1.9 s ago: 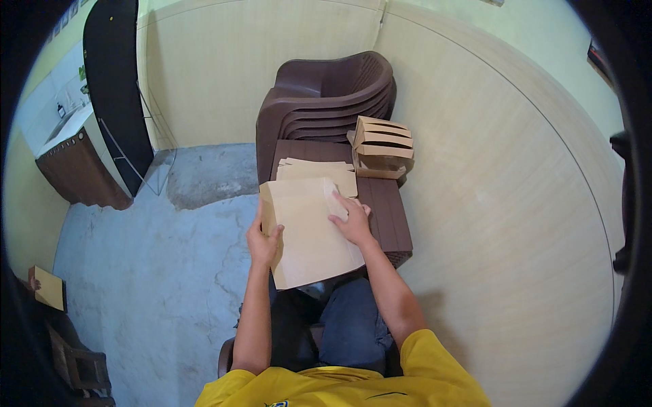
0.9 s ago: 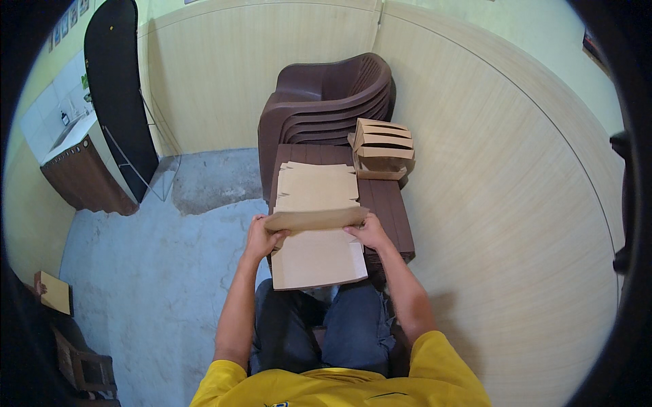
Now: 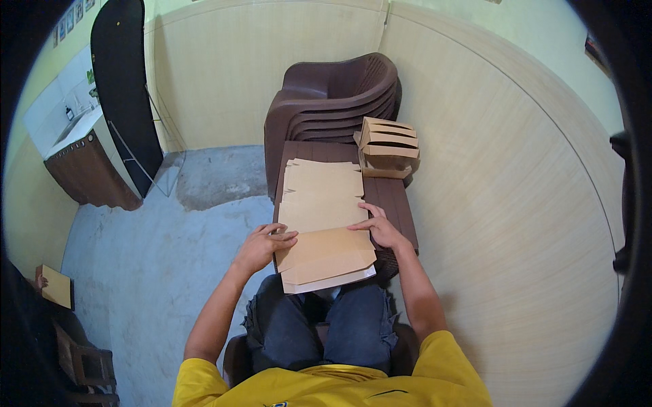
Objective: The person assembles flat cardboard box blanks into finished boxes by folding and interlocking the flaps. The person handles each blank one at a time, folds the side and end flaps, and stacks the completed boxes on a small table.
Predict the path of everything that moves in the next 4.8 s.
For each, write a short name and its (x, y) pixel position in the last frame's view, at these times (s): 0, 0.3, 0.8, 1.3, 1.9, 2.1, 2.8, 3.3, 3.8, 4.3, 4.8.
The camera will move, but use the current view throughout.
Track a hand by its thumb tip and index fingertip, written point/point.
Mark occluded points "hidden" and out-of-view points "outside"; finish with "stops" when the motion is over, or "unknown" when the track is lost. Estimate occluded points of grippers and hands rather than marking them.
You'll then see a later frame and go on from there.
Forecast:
brown cardboard box blank: (324, 254) (321, 258) (321, 241) (321, 229) (318, 227) (314, 228) (315, 228) (326, 224) (317, 216) (302, 215) (314, 208)
left hand: (281, 249)/(293, 240) (310, 249)/(302, 249) (312, 233)/(313, 212) (314, 223)/(311, 203) (304, 223)/(297, 205) (301, 224)/(296, 204) (302, 227)/(292, 204) (305, 244)/(302, 209) (278, 193)/(262, 186) (275, 236)/(272, 231) (320, 243)/(284, 218)
right hand: (362, 230)/(350, 229) (331, 238)/(335, 232) (316, 230)/(319, 208) (316, 221)/(320, 200) (333, 219)/(340, 199) (325, 216)/(335, 200) (327, 211)/(335, 202) (350, 202)/(351, 194) (344, 214)/(348, 209) (305, 233)/(304, 218) (311, 235)/(307, 214)

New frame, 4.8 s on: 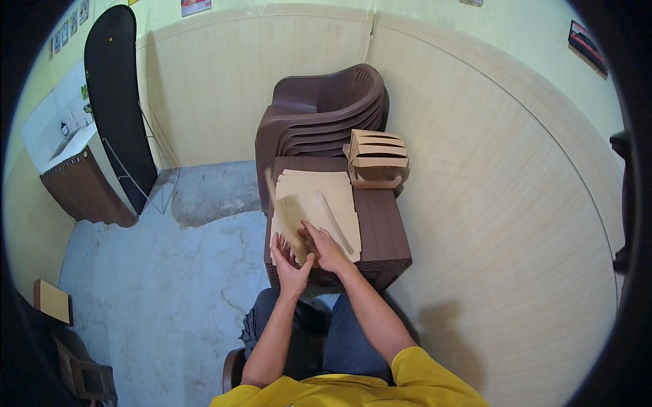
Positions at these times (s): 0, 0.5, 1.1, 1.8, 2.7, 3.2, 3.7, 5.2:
brown cardboard box blank: (306, 222) (323, 223) (331, 222) (328, 223) (324, 224) (325, 225) (323, 223) (323, 243)
left hand: (313, 255)/(277, 232) (318, 244)/(300, 223) (325, 244)/(318, 231) (317, 234)/(307, 213) (300, 219)/(292, 200) (295, 215)/(289, 196) (281, 212)/(279, 203) (300, 262)/(297, 250)
right hand: (304, 248)/(299, 228) (308, 252)/(308, 229) (325, 252)/(328, 232) (363, 246)/(367, 243) (304, 268)/(313, 241) (308, 269)/(314, 249) (331, 266)/(323, 258) (360, 238)/(358, 230)

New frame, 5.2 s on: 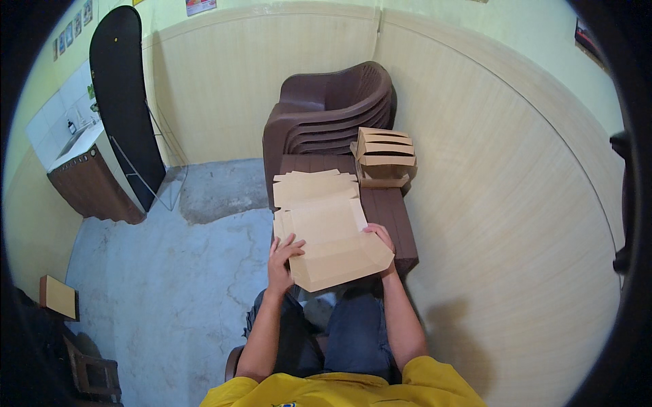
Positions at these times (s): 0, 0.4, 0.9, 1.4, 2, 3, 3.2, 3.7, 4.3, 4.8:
brown cardboard box blank: (329, 242) (323, 227) (322, 224) (318, 210) (310, 208) (309, 207) (309, 206) (311, 206) stops
left hand: (306, 260)/(303, 248) (274, 232)/(271, 217) (294, 257)/(272, 244) (294, 242)/(278, 235) (348, 250)/(342, 244) (339, 232)/(336, 237) (339, 233)/(339, 237) (343, 238)/(342, 238) (338, 239)/(338, 242) (340, 239)/(337, 237)
right hand: (366, 238)/(365, 229) (357, 242)/(365, 222) (360, 236)/(362, 220) (360, 229)/(357, 228) (355, 237)/(355, 233) (346, 236)/(353, 227) (344, 235)/(353, 227) (347, 236)/(356, 229) (348, 240)/(350, 235) (345, 243)/(347, 239)

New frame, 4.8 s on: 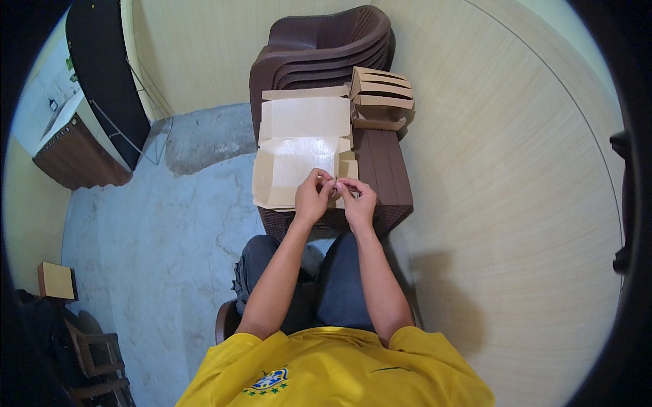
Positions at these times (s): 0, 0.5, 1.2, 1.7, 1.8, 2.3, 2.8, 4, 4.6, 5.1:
brown cardboard box blank: (304, 148) (305, 143) (293, 162) (296, 160) (293, 161) (296, 161) (297, 157) (300, 158) (301, 157) (316, 172)
left hand: (331, 181)/(328, 179) (337, 194)/(335, 185) (272, 217)/(278, 200) (289, 217)/(290, 209) (288, 215)/(291, 209) (296, 214)/(294, 210) (303, 213)/(291, 204) (300, 217)/(293, 211) (304, 221)/(296, 214) (293, 214)/(285, 204)
right hand: (337, 185)/(339, 181) (342, 166)/(346, 160) (324, 186)/(330, 167) (307, 219)/(309, 214) (311, 215)/(313, 210) (309, 213)/(309, 204) (309, 214)/(309, 204) (306, 218)/(306, 209) (306, 210)/(309, 204) (302, 198)/(305, 193)

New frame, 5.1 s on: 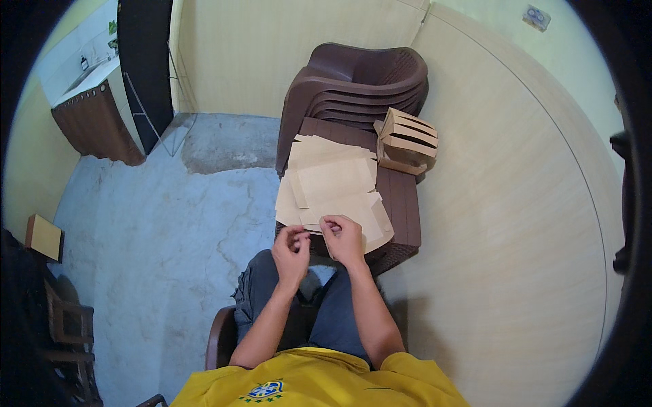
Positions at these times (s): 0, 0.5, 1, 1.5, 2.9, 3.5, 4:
brown cardboard box blank: (338, 201) (341, 201) (348, 200) (361, 218) (363, 231) (364, 227) (363, 223)
left hand: (309, 237)/(303, 226) (307, 222)/(299, 213) (312, 219)/(305, 214) (325, 232)/(323, 221) (318, 224)/(320, 219) stops

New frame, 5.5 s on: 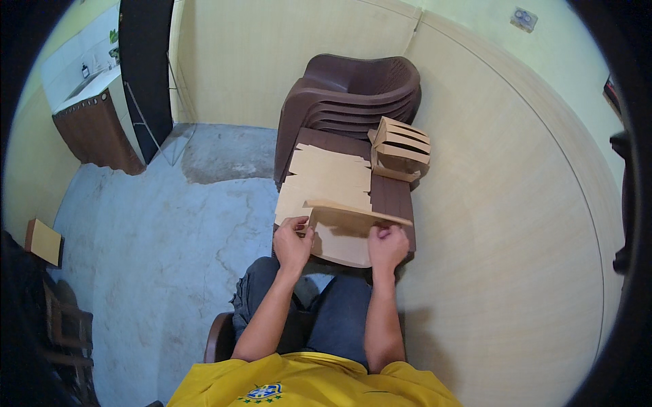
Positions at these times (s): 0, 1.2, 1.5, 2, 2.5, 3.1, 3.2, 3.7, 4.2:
brown cardboard box blank: (346, 230) (341, 217) (340, 223) (332, 213) (328, 208) (328, 211) (342, 196) (341, 195) (317, 209)
left hand: (309, 229)/(305, 219) (309, 235)/(311, 210) (310, 235)/(310, 210) (301, 225)/(295, 208) (336, 246)/(344, 234) (353, 252)/(350, 231) (345, 249)/(351, 231) (340, 240)/(345, 229) (345, 220)/(337, 228)
right hand: (371, 228)/(380, 229) (341, 223)/(344, 208) (339, 223)/(338, 214) (377, 221)/(384, 212) (365, 226)/(367, 210) (362, 227)/(362, 217) (364, 224)/(366, 217) (358, 221)/(357, 216) (347, 230)/(349, 221)

